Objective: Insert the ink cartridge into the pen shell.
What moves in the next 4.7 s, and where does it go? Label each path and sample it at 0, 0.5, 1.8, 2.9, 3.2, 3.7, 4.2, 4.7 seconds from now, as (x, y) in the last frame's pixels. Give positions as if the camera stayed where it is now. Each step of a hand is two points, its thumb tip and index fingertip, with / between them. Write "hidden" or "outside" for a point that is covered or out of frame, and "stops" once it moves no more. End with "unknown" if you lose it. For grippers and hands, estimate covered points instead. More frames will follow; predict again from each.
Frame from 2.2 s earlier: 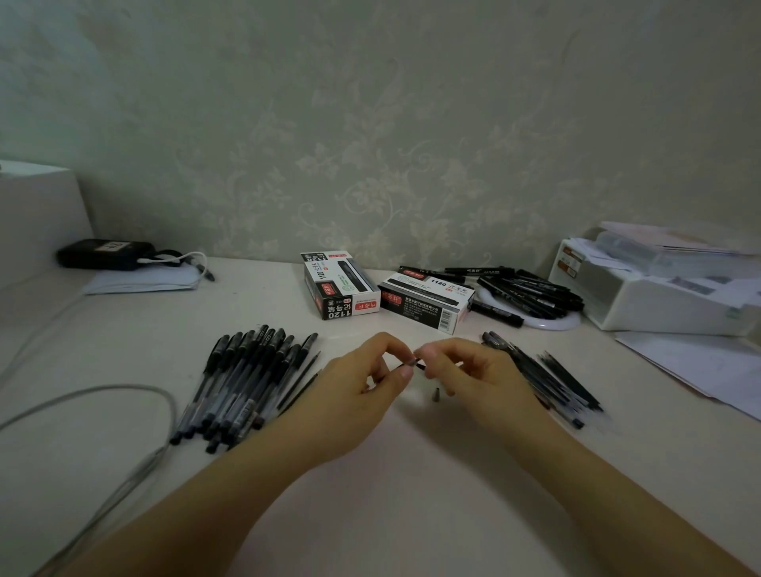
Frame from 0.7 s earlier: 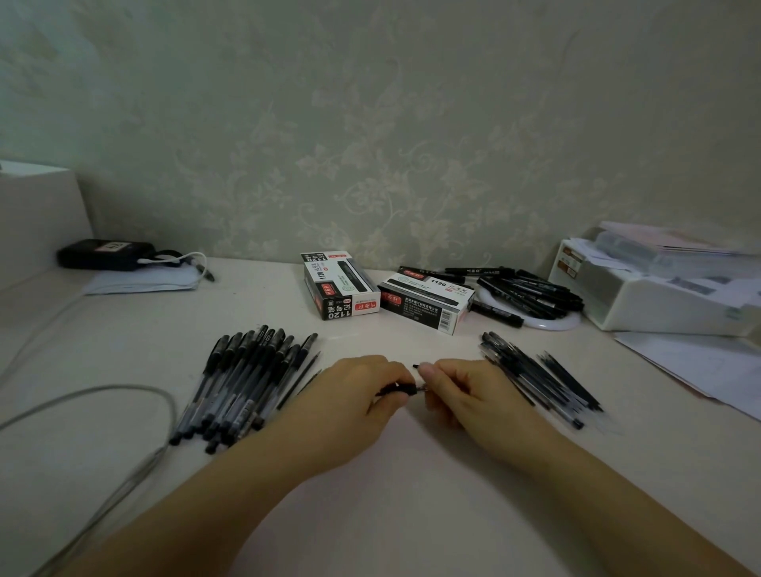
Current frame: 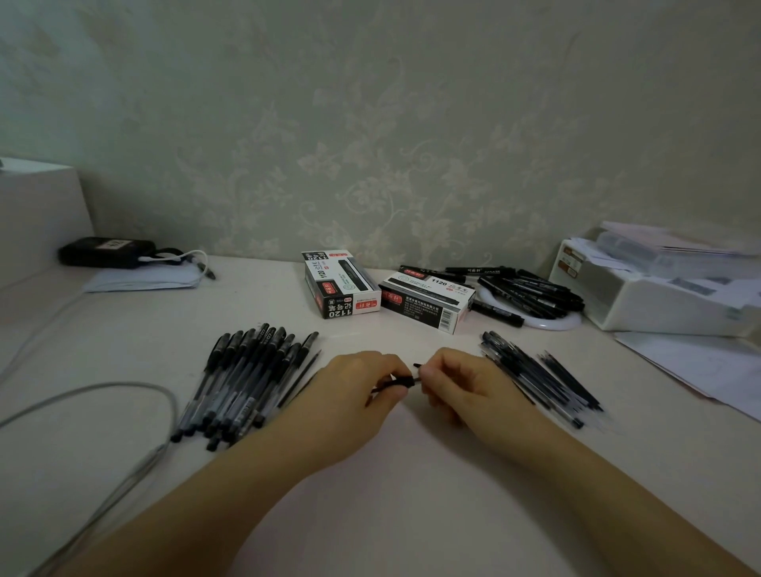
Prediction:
black gel pen with clear barrel: (394, 383) (395, 380) (379, 374) (392, 387) (395, 382) (347, 333) (283, 339) hidden
clear pen cap with black clip: (417, 366) (417, 366) (431, 379) (411, 387) (413, 382) hidden hidden hidden
left hand: (410, 382)/(420, 376) (412, 377)/(419, 381) (385, 370)/(386, 369) (402, 381)/(407, 379) (407, 377)/(408, 376) (347, 334)/(340, 333) (279, 337)/(272, 330) (345, 339)/(338, 322)
right hand: (418, 369)/(424, 394) (419, 367)/(428, 398) (431, 379)/(426, 376) (417, 386)/(410, 387) (418, 383)/(411, 382) (421, 367)/(414, 346) (422, 376)/(412, 355) (496, 355)/(501, 349)

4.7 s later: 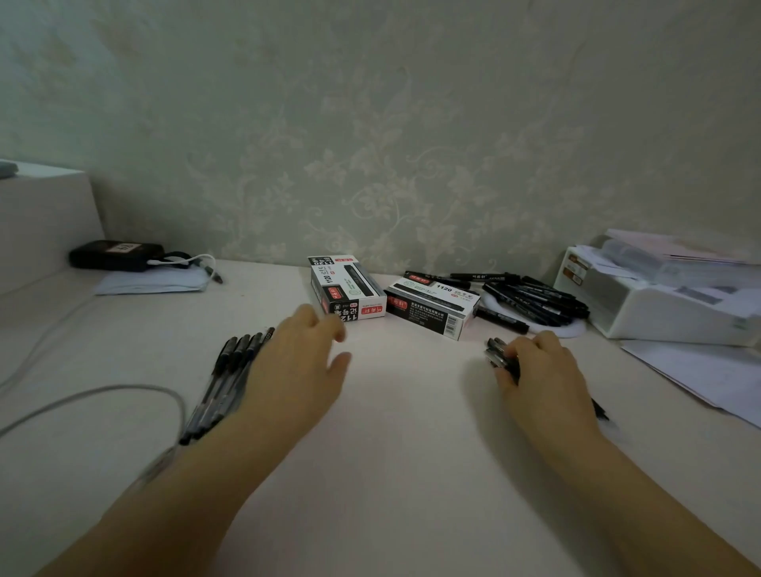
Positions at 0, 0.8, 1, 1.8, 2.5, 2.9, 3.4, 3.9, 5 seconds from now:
black gel pen with clear barrel: (502, 355) (497, 359) (500, 317) (404, 387) (387, 377) (397, 386) (411, 382) (400, 384) (404, 378)
left hand: (352, 344)/(345, 328) (419, 406)/(417, 405) (428, 414)/(426, 411) (416, 388)/(411, 384) (399, 380)/(381, 375) (406, 385)/(392, 388) (416, 384)/(416, 397) (417, 386)/(404, 384) (416, 376)/(411, 384)
right hand: (501, 362)/(506, 356) (502, 364)/(515, 368) (504, 330)/(508, 330) (421, 373)/(421, 378) (432, 378)/(438, 376) (437, 368)/(435, 367) (418, 375)/(416, 394) (417, 384)/(413, 369) (420, 376)/(416, 378)

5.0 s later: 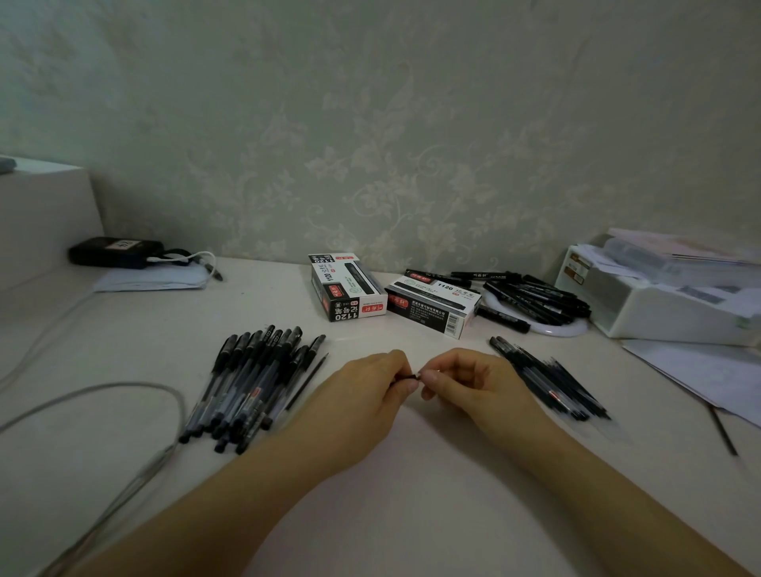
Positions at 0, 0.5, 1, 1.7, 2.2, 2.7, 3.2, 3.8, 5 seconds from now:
black gel pen with clear barrel: (405, 377) (405, 374) (403, 375) (405, 366) (385, 371) (327, 354) (357, 345) (385, 382) (393, 377)
silver pen tip cone: hidden (424, 370) (430, 386) (424, 402) stops
thin ink cartridge: hidden hidden (417, 369) (430, 352) (522, 347) (488, 365) hidden hidden hidden
thin ink cartridge: hidden hidden hidden hidden hidden hidden hidden (489, 336) (412, 362)
left hand: (418, 375)/(413, 382) (414, 370)/(416, 379) (408, 371)/(418, 368) (412, 360)/(447, 340) (403, 364)/(408, 342) (340, 361)/(321, 351) (367, 341)/(349, 352) (418, 369)/(426, 380) (414, 364)/(422, 365)
right hand: (421, 375)/(417, 376) (431, 369)/(427, 360) (428, 389)/(422, 384) (426, 364)/(409, 362) (499, 327)/(494, 332) (483, 360)/(481, 351) (445, 350)/(440, 349) (478, 330)/(463, 338) (422, 381)/(420, 376)

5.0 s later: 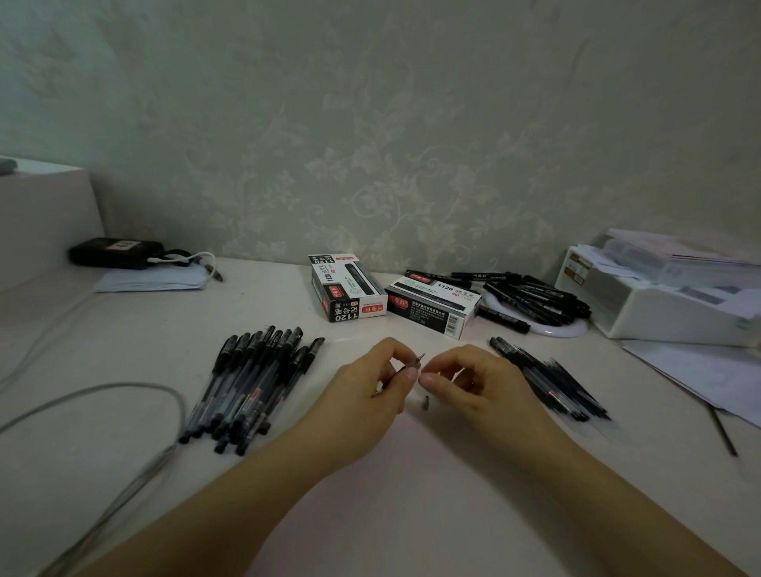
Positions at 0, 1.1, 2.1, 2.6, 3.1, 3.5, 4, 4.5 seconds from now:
black gel pen with clear barrel: (394, 377) (395, 388) (402, 388) (400, 388) (401, 388) (401, 384) (413, 382) (401, 381)
silver pen tip cone: (424, 402) (418, 382) (423, 386) hidden hidden hidden hidden hidden
left hand: (414, 365)/(422, 366) (411, 378)/(415, 385) (417, 390)/(423, 386) (415, 386)/(421, 381) (417, 389)/(421, 385) (419, 380)/(421, 385) (419, 376)/(422, 389) (421, 380)/(423, 378)
right hand: (422, 381)/(421, 377) (425, 385)/(420, 379) (421, 379)/(420, 386) (421, 382)/(423, 388) (423, 381)/(421, 390) (423, 375)/(427, 393) (425, 373)/(423, 389) (432, 363)/(427, 387)

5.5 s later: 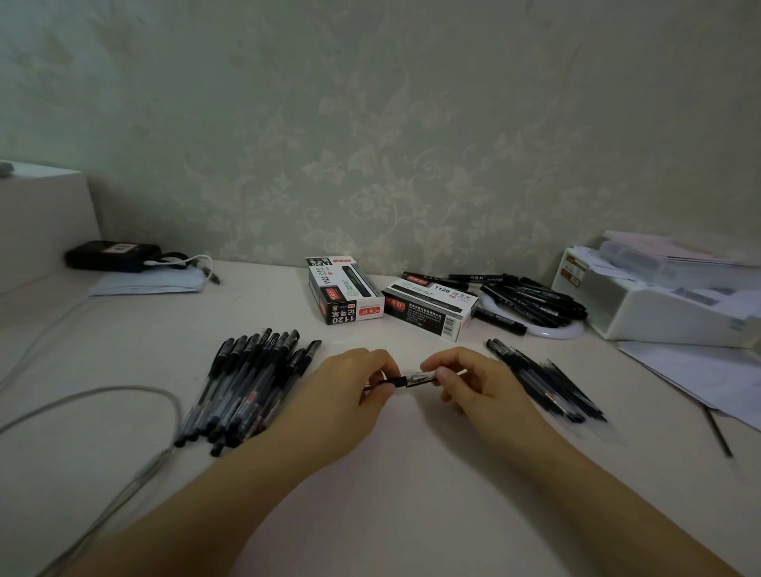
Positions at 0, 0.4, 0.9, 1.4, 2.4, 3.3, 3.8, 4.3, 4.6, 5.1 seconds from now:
black gel pen with clear barrel: (388, 383) (398, 384) (403, 384) (393, 362) (308, 353) hidden hidden hidden hidden hidden
black gel pen with clear barrel: hidden hidden hidden hidden (503, 354) (503, 349) (448, 339) (430, 343) (430, 347) (386, 350)
bunch of black gel pens: (246, 390) (246, 390) (246, 390) (246, 390) (248, 389) (251, 386) (256, 388) stops
left hand: (397, 379)/(404, 375) (404, 378)/(406, 382) (405, 375)/(405, 386) (395, 356)/(392, 355) (321, 360)/(301, 336) (361, 380)/(341, 354) (353, 378)/(336, 350) (362, 396)/(379, 362) (341, 381)/(356, 354) (373, 321)/(398, 330)
right hand: (436, 371)/(420, 371) (427, 380)/(419, 379) (426, 379)/(420, 378) (418, 370)/(412, 354) (499, 359)/(496, 349) (517, 355)/(525, 357) (452, 348)/(450, 342) (434, 356)/(432, 350) (434, 359)/(433, 355) (395, 365)/(378, 369)

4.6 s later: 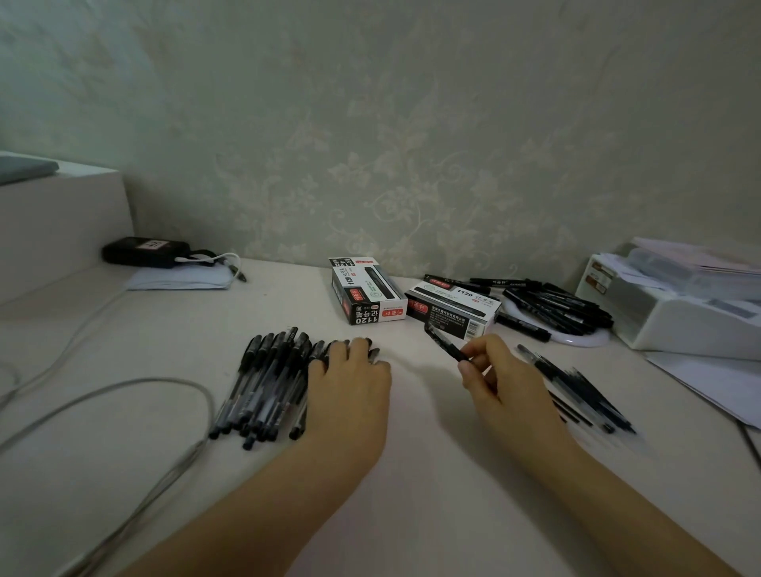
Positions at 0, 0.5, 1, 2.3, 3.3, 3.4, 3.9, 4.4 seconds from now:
black gel pen with clear barrel: (455, 351) (415, 352) (390, 372) (456, 360) (428, 376) (434, 377) (431, 376) (427, 375)
left hand: (366, 382)/(381, 356) (402, 323)/(427, 334) (363, 309)/(386, 328) (454, 372)/(449, 358) (432, 372)/(431, 374) (430, 371)/(426, 383) stops
right hand: (460, 364)/(458, 359) (423, 368)/(407, 371) (395, 384)/(381, 371) (439, 363)/(430, 381) (444, 363)/(441, 388) (442, 365)/(443, 388) (441, 365)/(437, 387) (440, 373)/(436, 378)

